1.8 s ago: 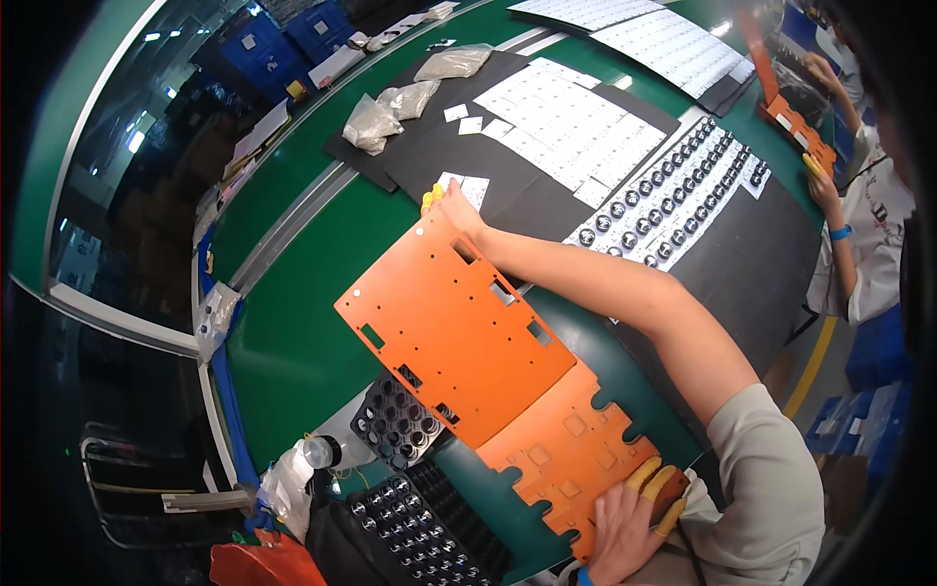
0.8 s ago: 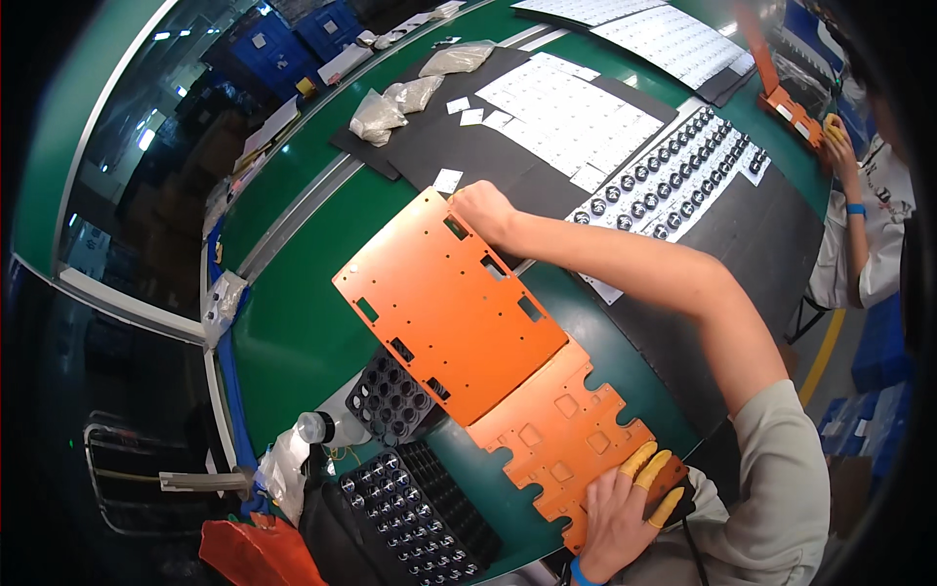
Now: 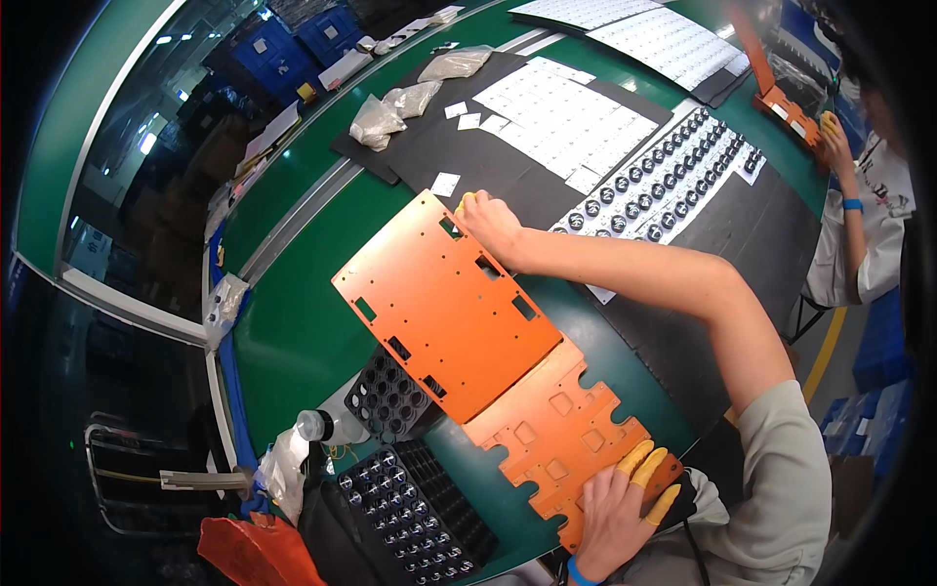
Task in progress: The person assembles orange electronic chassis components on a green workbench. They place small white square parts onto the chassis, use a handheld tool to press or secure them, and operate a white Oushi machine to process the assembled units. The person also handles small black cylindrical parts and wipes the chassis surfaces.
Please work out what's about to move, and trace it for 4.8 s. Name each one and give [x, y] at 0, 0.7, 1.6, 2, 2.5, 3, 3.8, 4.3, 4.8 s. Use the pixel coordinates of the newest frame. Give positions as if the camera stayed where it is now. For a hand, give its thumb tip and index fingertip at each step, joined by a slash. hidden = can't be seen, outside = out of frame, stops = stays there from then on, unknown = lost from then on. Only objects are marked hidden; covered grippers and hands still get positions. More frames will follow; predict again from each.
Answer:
stack of white square boards: hidden hidden hidden [555, 286] [537, 502] stops
small white square board: [444, 183] [439, 163] [429, 173] hidden hidden hidden hidden hidden hidden
white board piece: [583, 179] [583, 179] [583, 179] [583, 179] [583, 179] [568, 174] [551, 168] [574, 175] [574, 173]
left hand: [670, 486]/[655, 450] [669, 489]/[656, 453] [667, 495]/[655, 456] [561, 494]/[572, 449] [504, 475]/[533, 452] [508, 476]/[526, 459] [498, 478]/[524, 463] [504, 476]/[525, 470] [504, 476]/[528, 470]
right hand: [476, 235]/[475, 216] [451, 179]/[450, 176] [436, 184]/[438, 179] [541, 312]/[512, 287] [569, 492]/[542, 477] [536, 207]/[557, 171] [559, 176]/[563, 168] [588, 183]/[592, 176] [590, 185]/[575, 165]

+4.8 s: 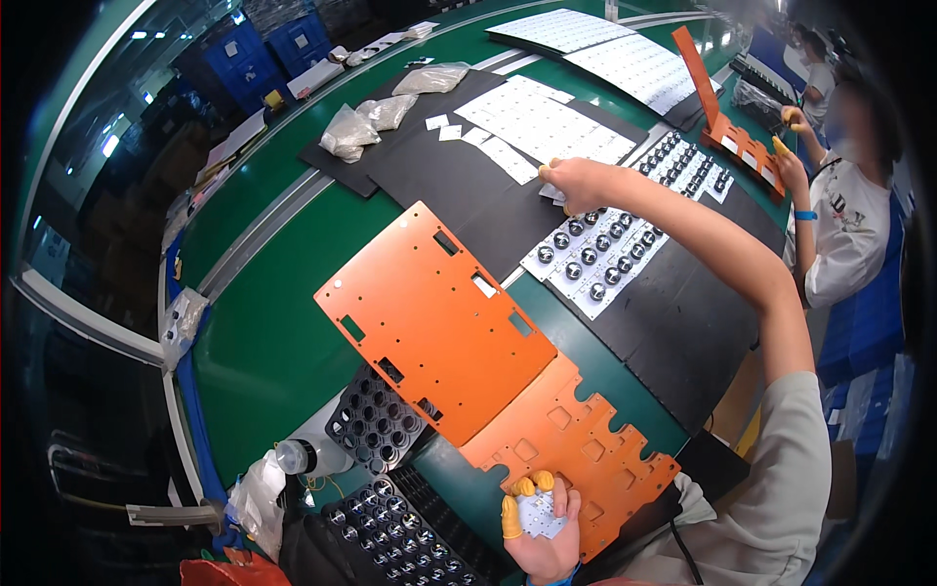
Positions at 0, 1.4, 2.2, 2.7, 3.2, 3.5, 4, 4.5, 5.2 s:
stack of white square boards: [540, 514] [544, 518] [489, 561] [555, 522] [552, 528] [550, 532] [547, 539] [540, 530] [541, 523]
flat black panel: hidden [778, 434] [704, 480] [691, 481] [703, 474] [706, 490] [708, 468] [700, 460] [697, 454]
left hand: [502, 496]/[527, 487] [512, 489]/[534, 474] [474, 539]/[477, 512] [523, 508]/[550, 491] [497, 512]/[505, 486] [489, 508]/[493, 485] [518, 527]/[532, 497] [504, 508]/[535, 481] [503, 493]/[537, 495]
right hand: [569, 203]/[554, 184] [725, 428]/[735, 398] [687, 463]/[699, 447] [700, 472]/[700, 462] [671, 453]/[680, 438] [676, 464]/[679, 458] [707, 467]/[712, 456] [696, 459]/[699, 451] [703, 445]/[707, 440]

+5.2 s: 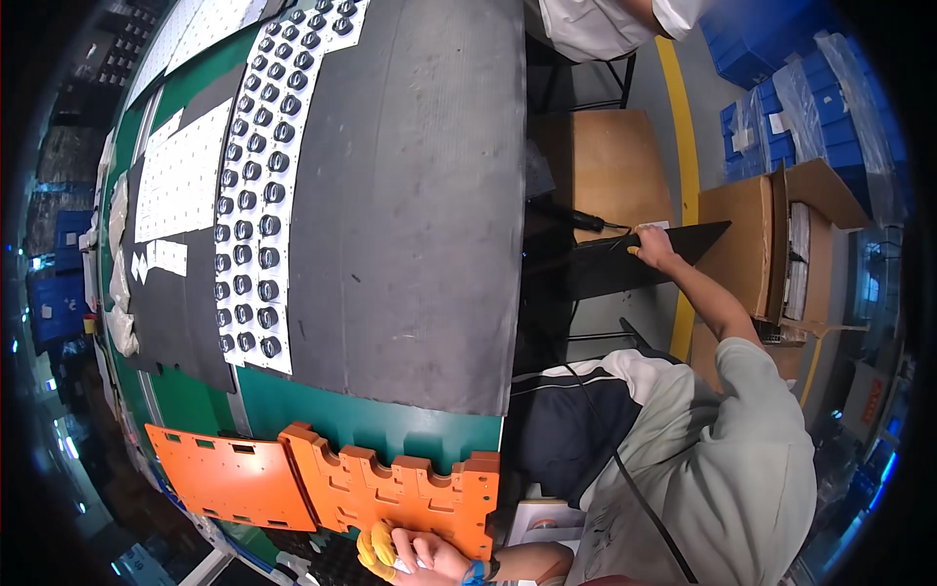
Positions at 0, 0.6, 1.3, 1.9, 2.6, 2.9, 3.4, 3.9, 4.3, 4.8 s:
stack of white square boards: [406, 561] [396, 556] [400, 554] [400, 558] [397, 566] [398, 564] [401, 552] [418, 537] [442, 549] [456, 540]
black cable: [630, 481] [630, 481] [630, 481] [630, 481] [720, 384] [702, 359] [691, 320] [732, 427] [732, 427] hidden
left hand: [360, 553]/[372, 554] [369, 553]/[366, 547] [361, 552]/[367, 545] [361, 558]/[366, 549] [368, 563]/[368, 552] [368, 562]/[369, 551] [360, 547]/[375, 547] [379, 549]/[386, 522] [402, 561]/[415, 534] [426, 559]/[407, 540]
right hand: [637, 246]/[638, 237] [646, 256]/[632, 243] [646, 233]/[645, 224] [511, 319]/[510, 326] [542, 266]/[549, 273] [534, 207]/[534, 213] [566, 193]/[567, 192] [605, 290]/[577, 241] [503, 523]/[455, 536] outside/[356, 581]

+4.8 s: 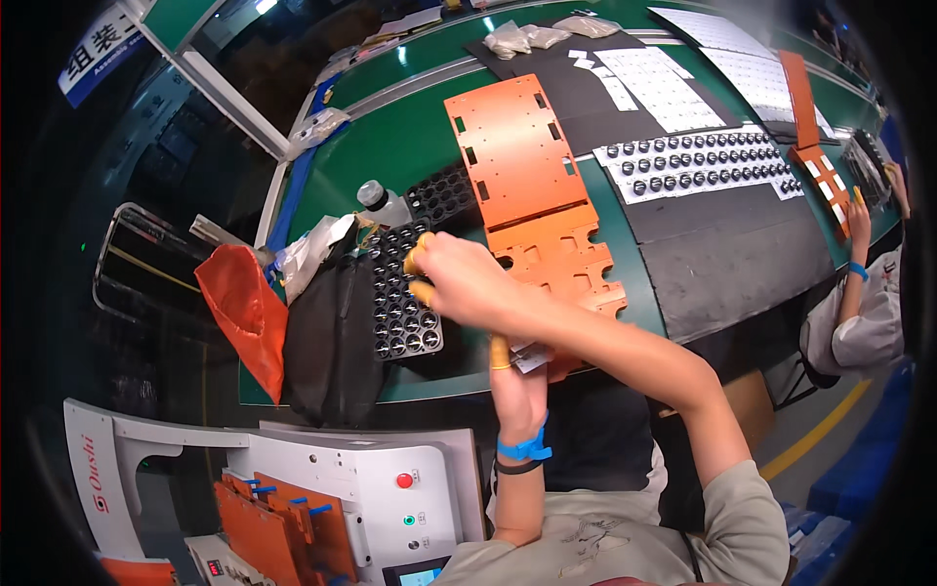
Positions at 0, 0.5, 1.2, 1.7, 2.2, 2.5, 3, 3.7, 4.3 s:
stack of white square boards: [530, 356] [515, 357] [512, 364] [512, 355] [547, 364] [544, 377] [544, 385] [542, 377] [548, 374]
white square board: hidden hidden hidden hidden [561, 350] [570, 363] [572, 371] [569, 365] [632, 261]
black cylindrical part: hidden hidden hidden [538, 315] [582, 349] [583, 360] [584, 367] [581, 368] [630, 265]
left hand: [492, 335]/[513, 313] [482, 331]/[507, 308] [482, 334]/[506, 314] [474, 354]/[516, 311] [549, 363]/[541, 318] [585, 383]/[559, 337] [596, 385]/[569, 342] [551, 377]/[549, 339] [531, 353]/[559, 329]
right hand: [416, 290]/[420, 271] [374, 260]/[390, 239] [366, 251]/[375, 239] [550, 330]/[539, 295] [595, 362]/[589, 332] [596, 378]/[592, 344] [595, 381]/[593, 351] [602, 385]/[597, 357] [642, 264]/[650, 256]

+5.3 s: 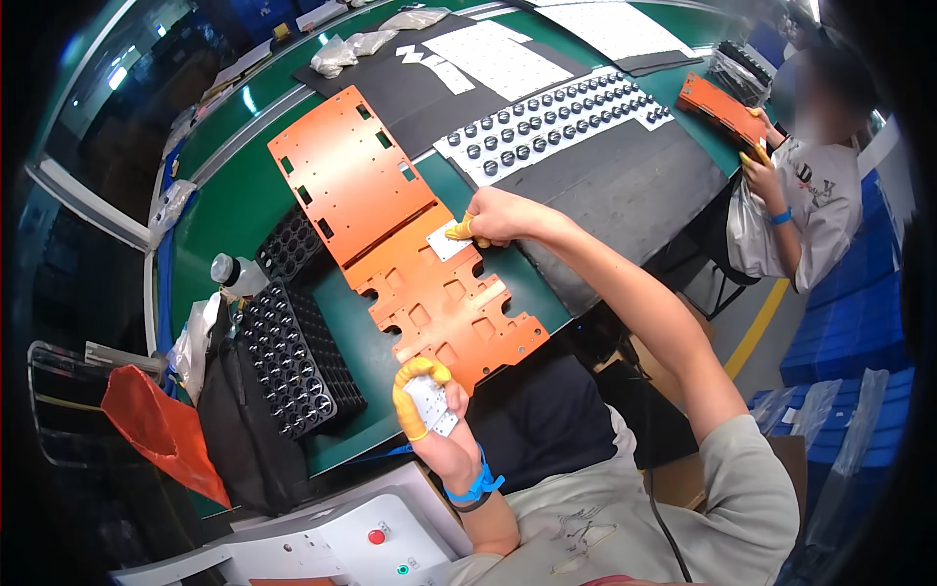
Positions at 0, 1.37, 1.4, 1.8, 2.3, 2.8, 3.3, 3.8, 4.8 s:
stack of white square boards: [430, 404] [427, 320] [430, 319] [446, 316] [432, 325] [419, 333] stops
orange hinged chassis: [723, 111] [651, 188] [654, 186] [634, 167] [442, 445] [410, 522] outside [414, 565] outside
left hand: [391, 395]/[422, 368] [443, 321]/[429, 300] [442, 321]/[430, 299] [465, 302]/[414, 267] [429, 496]/[404, 436] [350, 565]/[341, 520] outside/[339, 581] outside outside
right hand: [448, 237]/[481, 241] [667, 199]/[668, 193] [665, 197]/[667, 192] [684, 203]/[671, 189] [565, 361]/[554, 346] [496, 510]/[448, 493] [481, 495]/[427, 483] [515, 455]/[453, 459] [321, 560]/[304, 544]

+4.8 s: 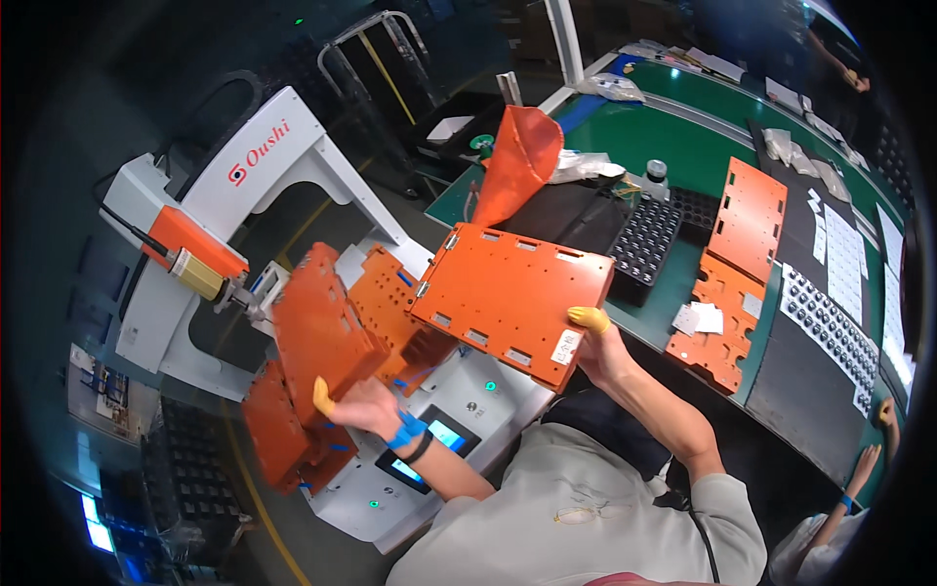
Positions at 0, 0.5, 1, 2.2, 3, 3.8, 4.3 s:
orange hinged chassis: [512, 300] [376, 312] [363, 315] [390, 306] [390, 306] hidden hidden
orange hinged chassis: [322, 334] [243, 406] [244, 405] [291, 342] [807, 354] [805, 472] hidden
left hand: [312, 382]/[309, 351] [291, 493]/[255, 472] [275, 487]/[249, 468] [299, 450]/[270, 425] [700, 344]/[734, 342] [763, 456]/[772, 459] [774, 450]/[778, 455]
right hand: [572, 309]/[549, 297] [387, 321]/[385, 324] [364, 314]/[358, 328] [477, 357]/[483, 356] [551, 446]/[552, 429] [687, 468]/[696, 459] [688, 455]/[692, 447]

